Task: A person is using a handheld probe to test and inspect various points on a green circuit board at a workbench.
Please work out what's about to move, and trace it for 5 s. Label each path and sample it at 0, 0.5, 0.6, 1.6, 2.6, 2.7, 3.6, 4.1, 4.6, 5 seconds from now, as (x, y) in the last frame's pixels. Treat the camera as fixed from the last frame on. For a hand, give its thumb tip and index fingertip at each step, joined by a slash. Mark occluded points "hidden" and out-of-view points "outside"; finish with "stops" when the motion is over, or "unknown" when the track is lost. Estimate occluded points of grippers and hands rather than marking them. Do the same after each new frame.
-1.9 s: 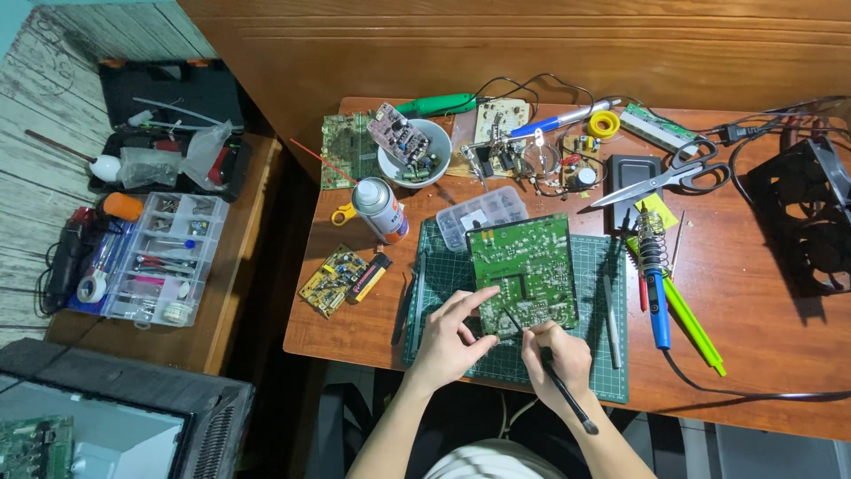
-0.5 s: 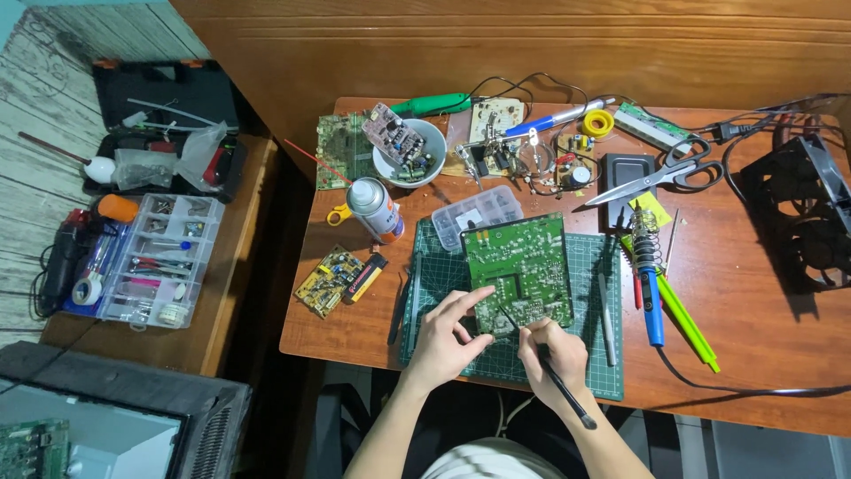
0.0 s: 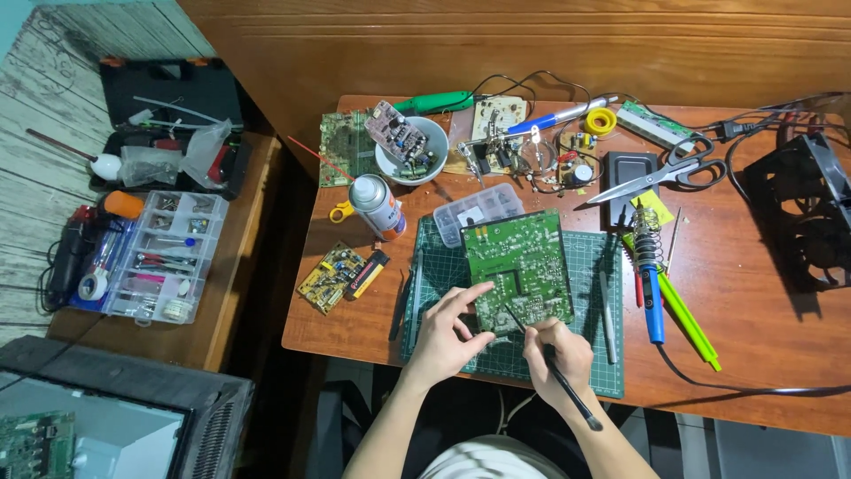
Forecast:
right hand: (530, 331)/(540, 351) (524, 326)/(537, 349) (525, 326)/(539, 349) (525, 329)/(537, 347) (540, 330)/(541, 346) (542, 327)/(544, 344) (529, 320)/(540, 338) stops

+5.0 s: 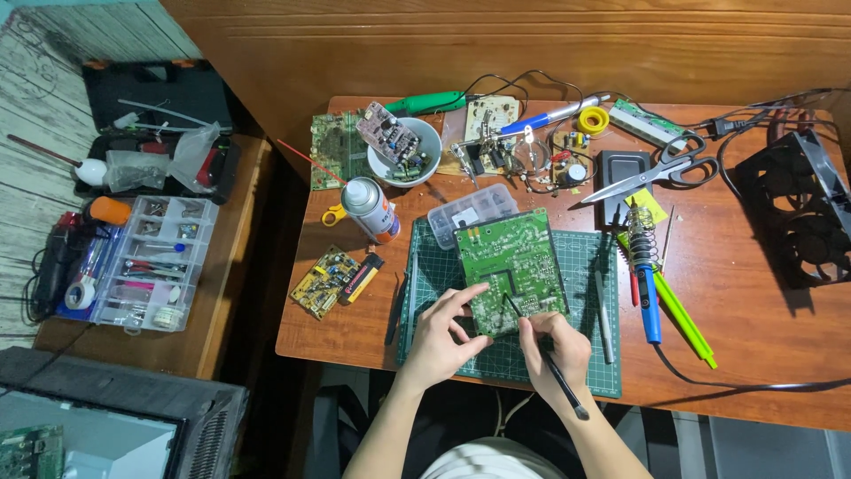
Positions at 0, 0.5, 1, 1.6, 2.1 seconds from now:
black handheld probe: (547, 357) (551, 359) (550, 362) (549, 362) (567, 349)
left hand: (488, 339)/(486, 284) (491, 338)/(466, 262) (489, 332)/(476, 269) (490, 333)/(455, 257) (487, 332)/(449, 257)

